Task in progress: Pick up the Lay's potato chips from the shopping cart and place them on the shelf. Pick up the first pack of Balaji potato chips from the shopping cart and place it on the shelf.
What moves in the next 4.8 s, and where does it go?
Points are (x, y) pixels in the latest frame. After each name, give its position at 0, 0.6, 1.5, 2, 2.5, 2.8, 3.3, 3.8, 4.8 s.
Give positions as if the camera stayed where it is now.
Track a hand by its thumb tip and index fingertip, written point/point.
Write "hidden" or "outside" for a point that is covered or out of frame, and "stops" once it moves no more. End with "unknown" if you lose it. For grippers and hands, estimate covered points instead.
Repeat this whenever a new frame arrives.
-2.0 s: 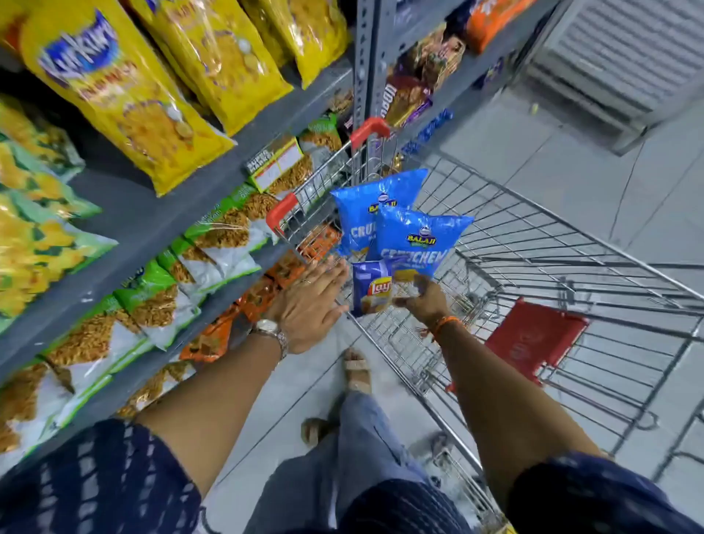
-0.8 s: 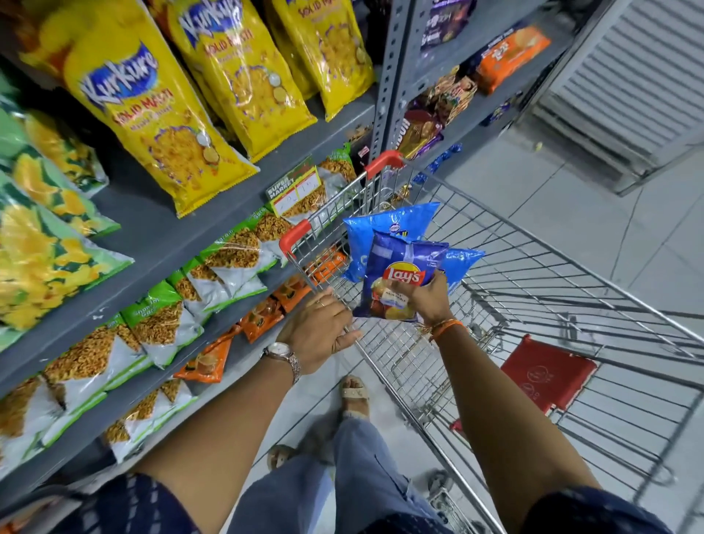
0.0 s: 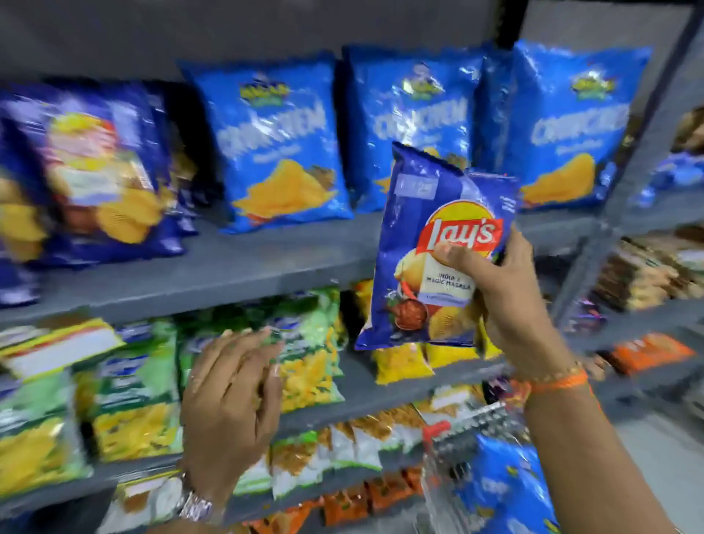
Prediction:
dark blue Lay's chips bag: (440, 253) (145, 192) (126, 198) (115, 199) stops
blue Balaji Crunchem chips bag: (526, 506) (526, 506) (526, 506) (526, 506) (526, 506) (553, 530) outside (542, 529) (510, 151)
left hand: (266, 362)/(274, 345) (166, 368)/(159, 321) (173, 356)/(154, 305) (272, 373)/(268, 320) (473, 520)/(481, 485) outside/(479, 528) (479, 524)/(479, 529) (478, 529)/(479, 528) (345, 275)/(332, 244)
right hand: (438, 254)/(451, 226) (85, 185)/(145, 169) (97, 214)/(154, 184) (294, 240)/(327, 212) (544, 493)/(565, 489) outside outside outside (528, 178)/(543, 157)

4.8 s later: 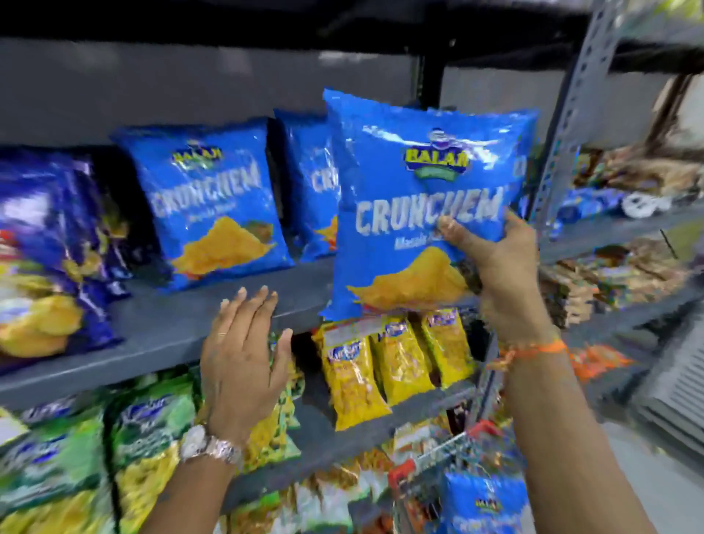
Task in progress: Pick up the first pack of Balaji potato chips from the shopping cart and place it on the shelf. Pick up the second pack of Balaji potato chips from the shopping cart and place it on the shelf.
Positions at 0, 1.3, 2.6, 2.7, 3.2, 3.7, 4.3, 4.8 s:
blue Balaji Crunchem chips bag: (418, 207) (373, 224) stops
blue Balaji Crunchem chips bag: (486, 506) (486, 506) (480, 510) (478, 511) (479, 505) (511, 445) (355, 215) (208, 224)
left hand: (281, 329)/(269, 298) (362, 379)/(369, 362) outside outside (439, 531)/(433, 526) (408, 445)/(407, 427) (207, 361)/(187, 326) (161, 373)/(149, 340)
right hand: (437, 229)/(448, 210) (503, 340)/(517, 339) outside/(495, 523) outside/(492, 520) (493, 528)/(500, 522) (536, 459)/(543, 455) (395, 225)/(411, 220) (250, 223)/(255, 216)

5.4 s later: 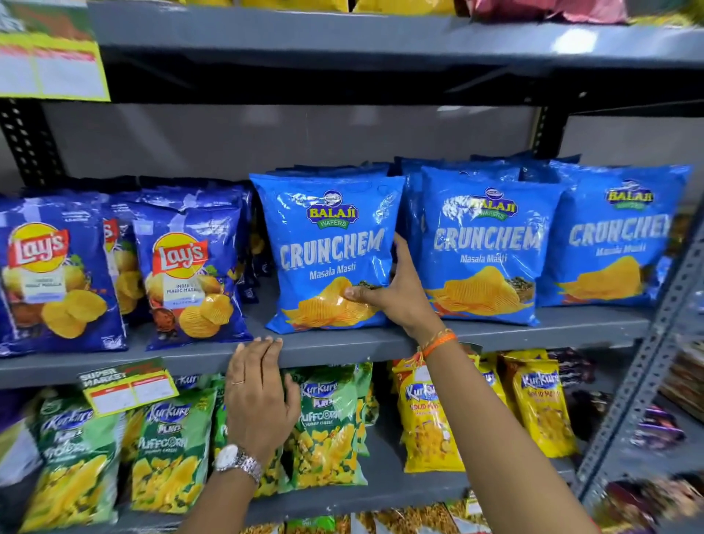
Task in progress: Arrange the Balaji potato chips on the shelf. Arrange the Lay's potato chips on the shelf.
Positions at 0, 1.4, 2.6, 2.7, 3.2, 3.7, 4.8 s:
dark blue Lay's chips bag: (187, 273) (187, 273) (187, 273) (187, 273) (187, 273) (187, 273) (163, 272)
blue Balaji Crunchem chips bag: (330, 251) (326, 254) (326, 254) (326, 254) (326, 253) (331, 251) (314, 254)
left hand: (283, 373)/(272, 342) (298, 383)/(298, 335) (298, 385)/(300, 336) (292, 387)/(298, 334) (284, 394)/(296, 336) (283, 393)/(295, 339) (70, 386)/(82, 355)
right hand: (347, 292)/(379, 236) (491, 259)/(509, 236) (496, 235)/(553, 202) (491, 237)/(568, 207) (307, 305)/(365, 233) (320, 302)/(375, 234) (141, 330)/(203, 269)

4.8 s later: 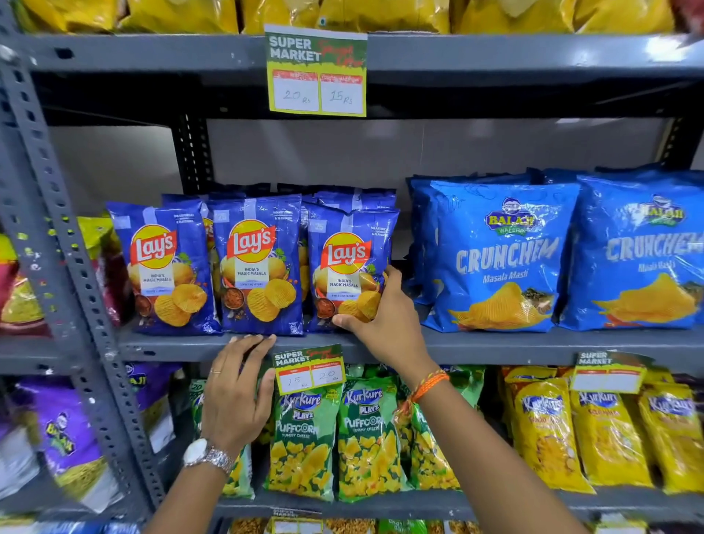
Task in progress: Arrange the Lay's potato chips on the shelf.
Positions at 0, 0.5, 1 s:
right hand: (332, 318)/(377, 267) (354, 272)/(374, 266) (349, 257)/(360, 250)

